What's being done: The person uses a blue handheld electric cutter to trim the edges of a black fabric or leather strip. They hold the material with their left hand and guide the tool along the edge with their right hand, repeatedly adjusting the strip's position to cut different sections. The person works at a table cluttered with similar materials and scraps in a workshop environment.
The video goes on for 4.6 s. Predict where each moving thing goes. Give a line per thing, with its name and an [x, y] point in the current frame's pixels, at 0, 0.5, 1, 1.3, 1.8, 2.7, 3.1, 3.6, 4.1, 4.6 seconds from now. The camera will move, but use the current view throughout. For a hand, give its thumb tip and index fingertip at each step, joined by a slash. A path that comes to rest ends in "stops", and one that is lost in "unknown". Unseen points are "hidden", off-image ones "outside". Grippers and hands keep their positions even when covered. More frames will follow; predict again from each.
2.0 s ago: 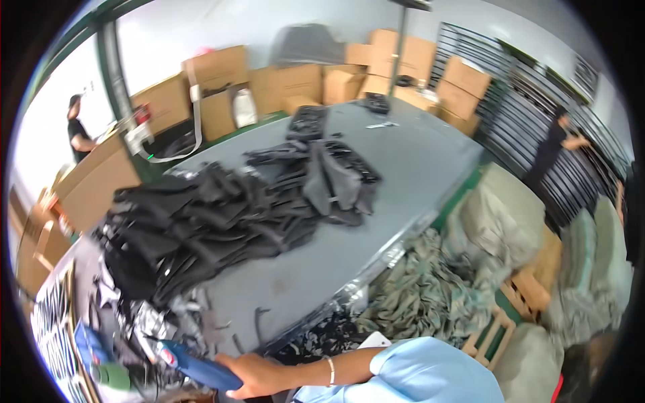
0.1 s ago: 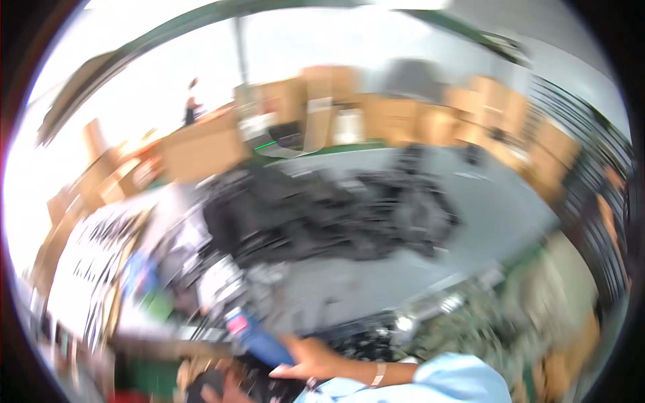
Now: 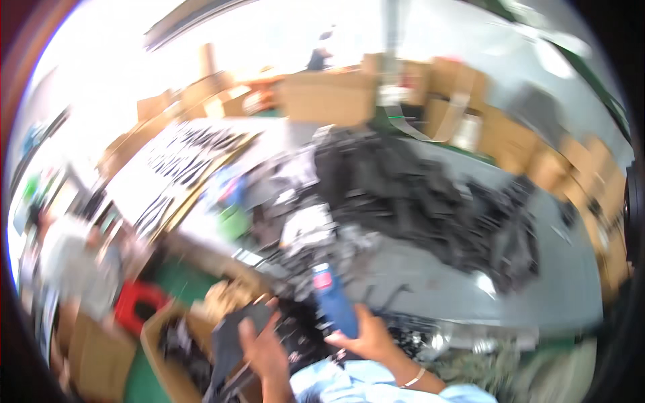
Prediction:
blue handheld electric cutter: [335, 301] [332, 340] [323, 339] [334, 336] [330, 343] [326, 342] [329, 347] [323, 352] [332, 336] [316, 353]
black forked fabric piece: [233, 341] [251, 345] [248, 352] [230, 335] [228, 336] [232, 339] [240, 308] [261, 335] [279, 343] [248, 342]
left hand: [243, 323]/[255, 303] [256, 328]/[265, 302] [266, 329]/[268, 308] [254, 319]/[264, 304] [268, 319]/[272, 306] [279, 321]/[275, 308] [287, 331]/[286, 315] [303, 331]/[300, 315] [313, 346]/[309, 332] [255, 307]/[251, 295]
right hand: [329, 340]/[347, 317] [333, 370]/[345, 344] [326, 372]/[336, 341] [342, 364]/[348, 337] [345, 365]/[347, 341] [338, 370]/[339, 342] [349, 370]/[347, 347] [336, 381]/[337, 355] [334, 365]/[339, 336] [329, 380]/[333, 352]

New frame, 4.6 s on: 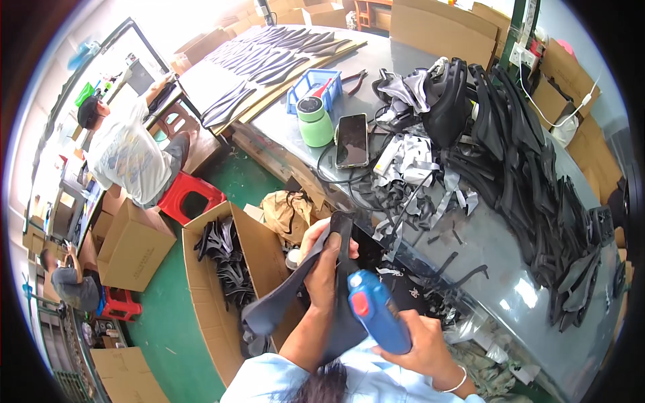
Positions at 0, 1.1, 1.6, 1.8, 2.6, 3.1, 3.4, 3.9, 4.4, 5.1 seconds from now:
blue handheld electric cutter: [379, 312] [403, 302] [392, 313] [389, 313] [387, 305] [386, 306] [386, 304] [389, 302] [382, 311] [465, 245]
black forked fabric piece: [307, 277] [282, 253] [274, 242] [271, 251] [326, 254] [328, 270] [330, 273] [330, 265] [347, 277] [391, 303]
left hand: [333, 237]/[332, 219] [352, 261]/[359, 248] [355, 284]/[365, 272] [355, 285]/[366, 273] [319, 248]/[308, 219] [343, 267]/[326, 237] [350, 271]/[336, 242] [358, 270]/[357, 242] [363, 299]/[377, 278] [393, 312]/[410, 292]
right hand: [377, 348]/[397, 319] [410, 330]/[423, 312] [406, 341]/[415, 319] [403, 341]/[412, 320] [393, 337]/[407, 312] [389, 339]/[403, 317] [387, 337]/[402, 316] [391, 333]/[411, 309] [389, 339]/[405, 318] [432, 283]/[451, 267]

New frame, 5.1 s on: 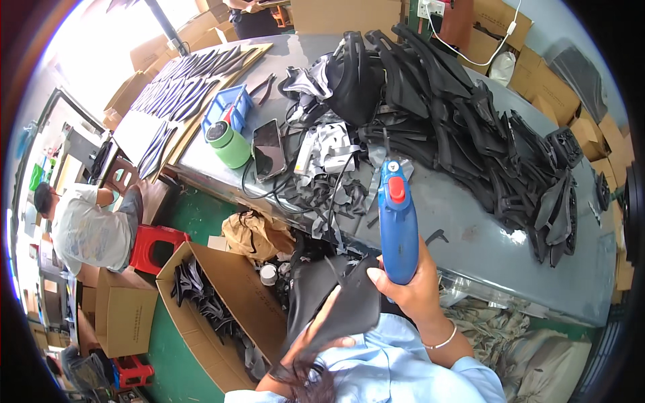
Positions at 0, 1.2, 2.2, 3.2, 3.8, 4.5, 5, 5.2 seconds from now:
blue handheld electric cutter: [398, 222] [360, 291] [353, 299] [387, 279] [417, 270] [446, 220] [376, 263] [353, 295]
black forked fabric piece: [338, 302] [258, 279] [226, 299] hidden hidden hidden hidden hidden
black forked fabric piece: hidden hidden hidden hidden [409, 158] [370, 263] [312, 251] [290, 248]
left hand: [342, 310]/[359, 283] [253, 280]/[263, 256] [221, 303]/[220, 299] [350, 170]/[355, 171] [386, 160]/[387, 145] [345, 254]/[340, 229] [272, 270]/[298, 237] [265, 295]/[296, 239]
right hand: [372, 272]/[391, 248] [373, 322]/[381, 295] [369, 325]/[371, 304] [383, 308]/[400, 288] [402, 295]/[423, 282] [415, 248]/[435, 234] [368, 303]/[389, 275] [353, 334]/[372, 302]

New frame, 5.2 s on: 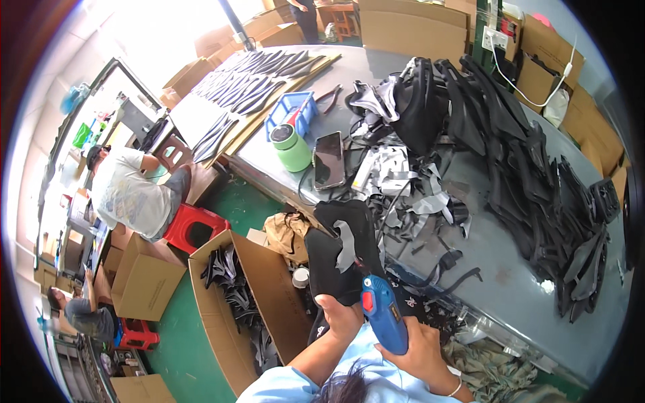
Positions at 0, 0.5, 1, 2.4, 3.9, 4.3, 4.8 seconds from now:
blue handheld electric cutter: [384, 314] [435, 260] [426, 276] [401, 282] [381, 310] [390, 306] [390, 306]
black forked fabric piece: [338, 260] [372, 290] [347, 269] [353, 291] [294, 299] [281, 275] [284, 272]
left hand: [305, 299]/[344, 253] [334, 322]/[355, 274] [312, 303]/[344, 254] [320, 315]/[347, 277] [303, 294]/[324, 258] [305, 266]/[329, 247] [318, 271]/[329, 251]
right hand: [375, 351]/[400, 325] [394, 307]/[423, 282] [414, 312]/[438, 292] [380, 329]/[409, 298] [370, 347]/[396, 318] [385, 339]/[407, 312] [387, 340]/[408, 313]

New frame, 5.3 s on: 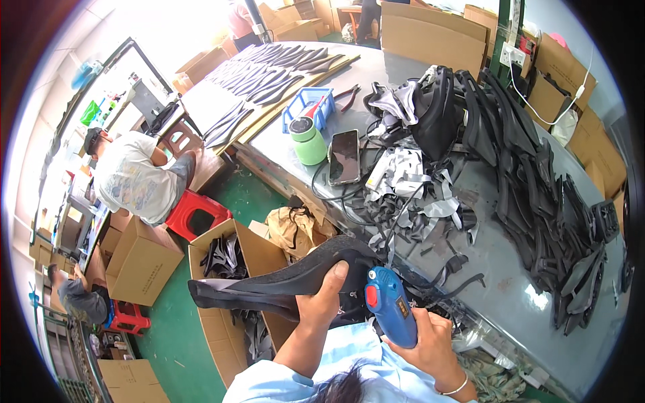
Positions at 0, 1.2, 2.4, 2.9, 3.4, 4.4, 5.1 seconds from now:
black forked fabric piece: [292, 278] [326, 249] [303, 281] [305, 288] [273, 244] [291, 240] [300, 242]
left hand: [342, 265]/[341, 248] [372, 286]/[376, 266] [332, 253]/[331, 234] [353, 270]/[353, 248] [351, 279]/[359, 267] [339, 273]/[347, 235] [295, 233]/[293, 213]
right hand: [385, 343]/[409, 316] [378, 353]/[400, 328] [385, 346]/[412, 318] [385, 345]/[411, 317] [398, 346]/[420, 323] [382, 348]/[404, 325] [395, 347]/[415, 323]

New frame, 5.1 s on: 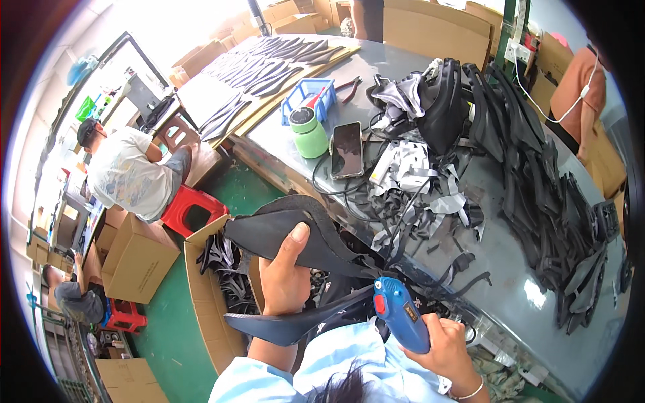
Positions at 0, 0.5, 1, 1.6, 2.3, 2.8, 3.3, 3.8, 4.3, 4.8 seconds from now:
blue handheld electric cutter: [401, 314] [395, 314] [395, 314] [395, 312] [395, 312] [400, 309] [467, 249] [410, 300] [410, 306] [400, 313]
black forked fabric piece: [302, 240] [320, 247] [328, 251] [331, 268] [341, 268] [359, 300] [384, 302] [336, 254] [323, 258] [314, 251]
left hand: [298, 230]/[295, 209] [304, 234]/[301, 209] [324, 249]/[310, 223] [344, 267]/[328, 242] [359, 277]/[362, 251] [374, 315]/[386, 283] [383, 322]/[399, 280] [332, 277]/[339, 252] [322, 264]/[334, 245] [344, 272]/[349, 247]
right hand: [401, 349]/[422, 324] [395, 348]/[416, 324] [388, 350]/[412, 322] [385, 350]/[408, 322] [398, 345]/[415, 319] [398, 338]/[419, 313] [428, 289]/[452, 274] [397, 334]/[424, 311] [408, 337]/[428, 316] [402, 342]/[419, 319]

